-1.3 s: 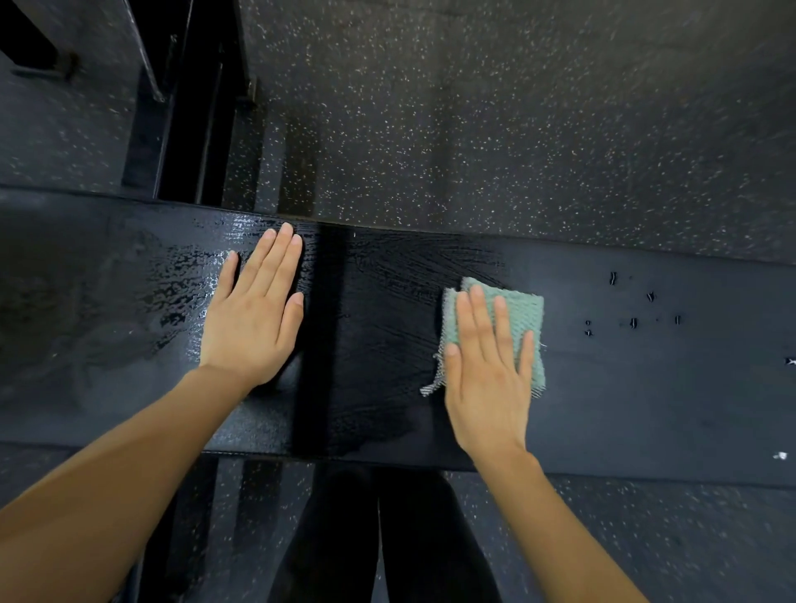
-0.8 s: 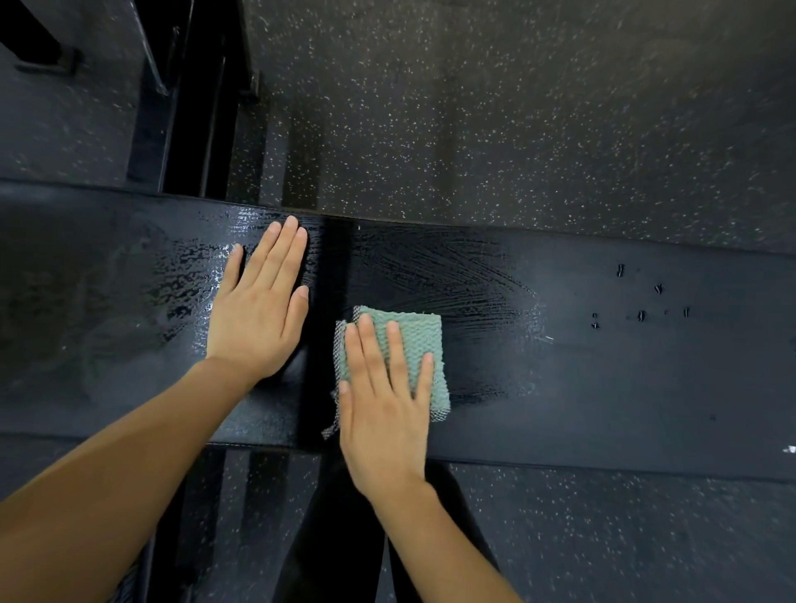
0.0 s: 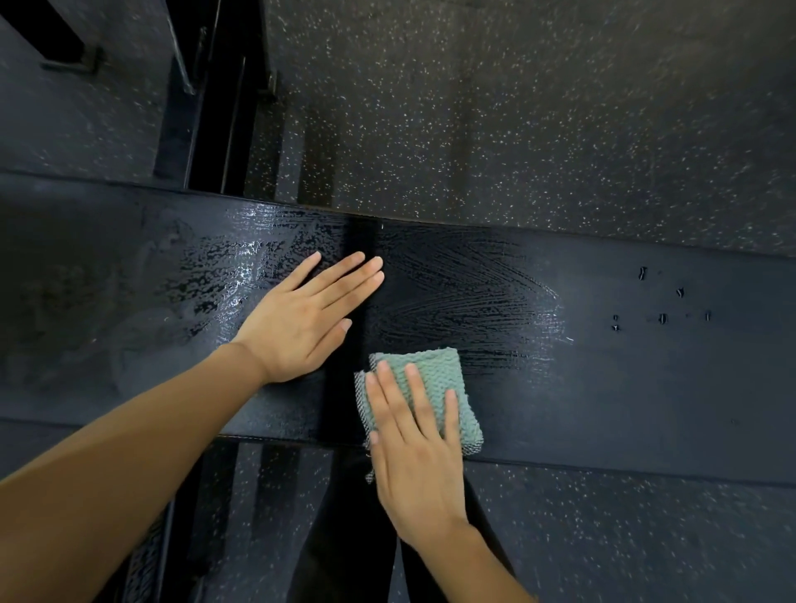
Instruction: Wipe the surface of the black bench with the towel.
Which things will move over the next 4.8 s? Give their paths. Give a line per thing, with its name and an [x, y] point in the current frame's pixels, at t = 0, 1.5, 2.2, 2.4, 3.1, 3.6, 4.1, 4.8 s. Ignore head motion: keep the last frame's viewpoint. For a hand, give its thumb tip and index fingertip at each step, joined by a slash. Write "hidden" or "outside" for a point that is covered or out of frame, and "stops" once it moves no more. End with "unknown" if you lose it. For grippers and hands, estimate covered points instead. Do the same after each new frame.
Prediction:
folded green towel: [418, 402] [490, 398] [538, 328] [511, 370] [566, 287] [587, 353] [609, 281] [587, 281]
left hand: [348, 316]/[375, 270] [347, 316]/[372, 269] [352, 317]/[373, 269] [360, 320]/[375, 267] [467, 322]/[480, 270] [476, 310]/[491, 258] stops
right hand: [380, 429]/[377, 372] [448, 396]/[471, 349] [501, 327]/[517, 280] [471, 380]/[484, 332] [533, 290]/[540, 244] [551, 366]/[550, 316] [581, 291]/[578, 244] [553, 289]/[556, 243]

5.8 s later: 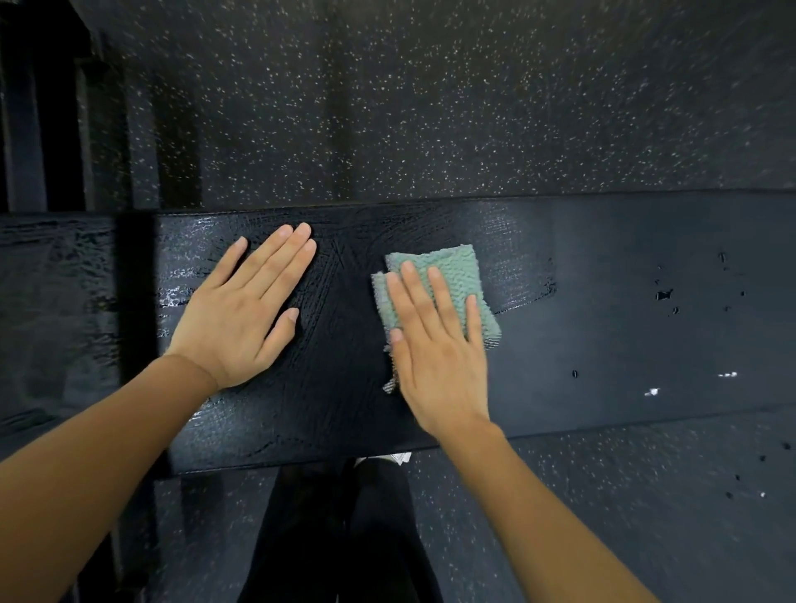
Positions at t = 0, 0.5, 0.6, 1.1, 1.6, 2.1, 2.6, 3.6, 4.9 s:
folded green towel: [435, 302] [453, 339] [420, 347] [502, 378] [376, 400] [473, 398] [397, 372] [525, 271] [648, 228]
left hand: [294, 303]/[302, 239] [294, 304]/[305, 239] [294, 305]/[305, 240] [294, 303]/[306, 240] [294, 304]/[305, 240] [294, 305]/[304, 242] [297, 303]/[302, 243] [422, 276]/[408, 216] [484, 273]/[475, 214]
right hand: [404, 329]/[401, 275] [411, 345]/[431, 296] [377, 360]/[392, 308] [467, 383]/[483, 334] [333, 425]/[343, 368] [432, 400]/[456, 353] [364, 403]/[367, 346] [503, 304]/[487, 255] [619, 250]/[615, 199]

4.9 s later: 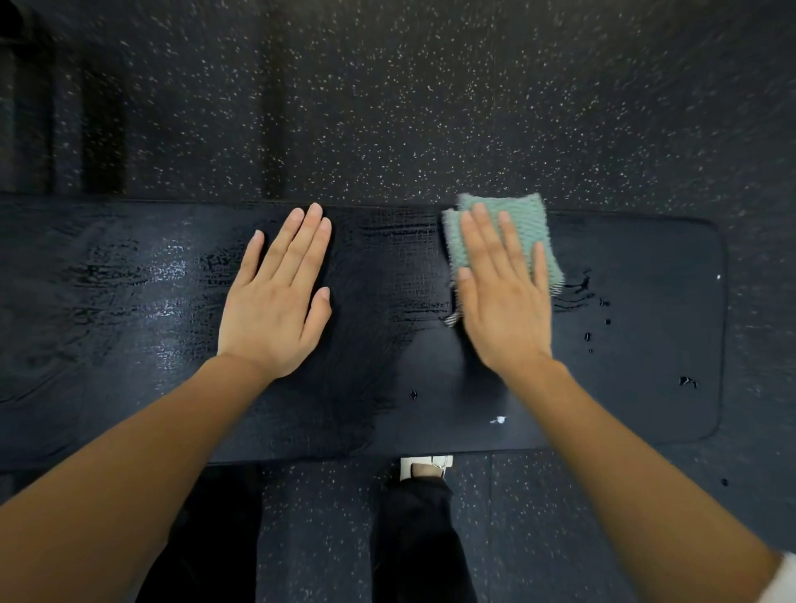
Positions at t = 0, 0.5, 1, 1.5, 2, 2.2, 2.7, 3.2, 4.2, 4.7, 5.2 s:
folded green towel: [501, 246] [452, 280] [541, 307] [413, 335] [512, 354] [442, 377] [512, 401] [384, 401] [390, 397] [565, 392] [450, 374]
left hand: [322, 281]/[318, 219] [322, 283]/[318, 217] [321, 282]/[318, 218] [321, 283]/[319, 219] [325, 293]/[332, 233] [325, 293]/[336, 233] [325, 293]/[335, 233] [326, 293]/[336, 233] [326, 294]/[337, 235] [328, 295]/[337, 236] [344, 295]/[347, 234]
right hand: [471, 267]/[472, 213] [407, 296]/[420, 241] [505, 326]/[514, 274] [376, 371]/[379, 316] [469, 363]/[491, 315] [397, 392]/[421, 341] [476, 419]/[489, 368] [338, 431]/[354, 374] [350, 428]/[361, 370] [527, 403]/[547, 355] [418, 410]/[420, 355]

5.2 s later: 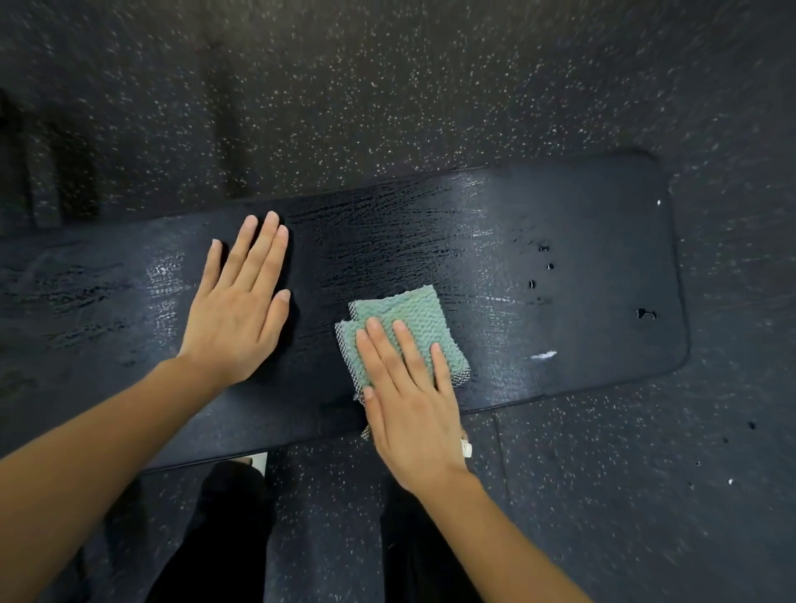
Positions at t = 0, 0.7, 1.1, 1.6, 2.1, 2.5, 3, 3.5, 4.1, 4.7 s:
folded green towel: [400, 344] [509, 206] [519, 315] [511, 210] [629, 209] [576, 212] [576, 191] [569, 204] [637, 186] [618, 190]
left hand: [283, 284]/[276, 226] [329, 287]/[308, 232] [371, 295]/[355, 239] [431, 262]/[428, 208] [436, 261]/[436, 208] [437, 261]/[438, 207] [436, 260]/[436, 206] [462, 265]/[458, 211] stops
right hand: [374, 384]/[368, 330] [480, 231]/[479, 180] [490, 354]/[489, 301] [479, 235]/[482, 186] [598, 231]/[606, 181] [528, 233]/[545, 186] [546, 219]/[552, 166] [525, 239]/[542, 183] [607, 200]/[631, 153] [600, 222]/[595, 169]

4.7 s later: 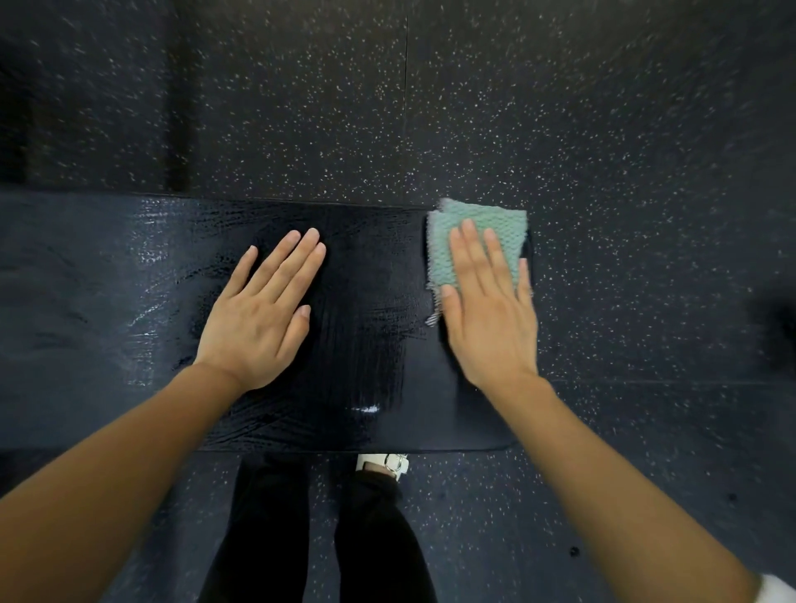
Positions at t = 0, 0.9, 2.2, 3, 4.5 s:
folded green towel: [478, 255] [490, 270] [439, 330] [415, 396] [473, 390]
left hand: [304, 300]/[315, 244] [304, 300]/[314, 243] [304, 314]/[318, 257] [288, 359]/[304, 304] [283, 359]/[301, 306]
right hand: [453, 283]/[462, 229] [461, 292]/[481, 240] [392, 351]/[424, 301] [373, 412]/[409, 366] [442, 408]/[469, 362]

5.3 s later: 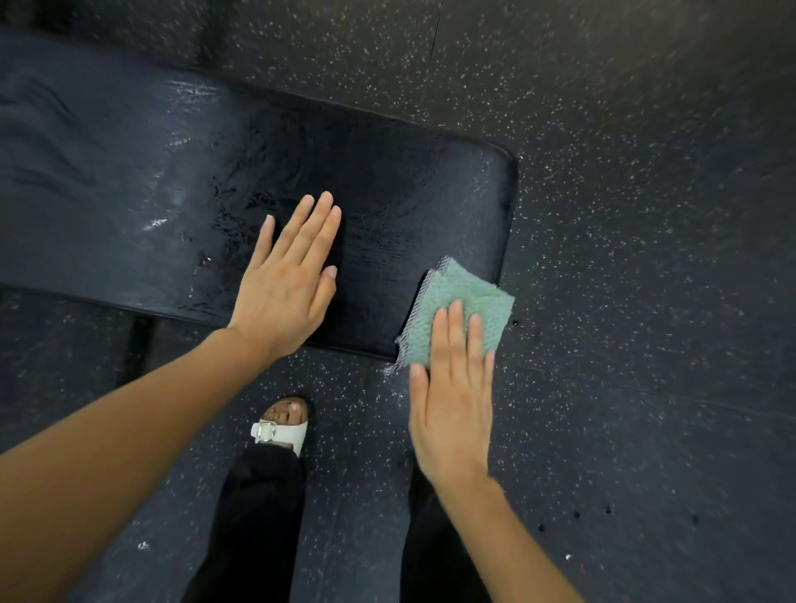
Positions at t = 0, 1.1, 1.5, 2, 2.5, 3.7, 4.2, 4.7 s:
folded green towel: [455, 321] [470, 207] [475, 247] [474, 207] [482, 216] hidden hidden [513, 213]
left hand: [329, 263]/[330, 207] [403, 244]/[403, 191] [401, 244]/[405, 189] [416, 249]/[415, 189] [438, 266]/[433, 194] [466, 287]/[453, 220] [407, 260]/[438, 206] [451, 252]/[466, 200]
right hand: [423, 359]/[448, 309] [422, 229]/[447, 169] [436, 286]/[454, 227] [436, 239]/[434, 177] [458, 241]/[451, 184] unknown

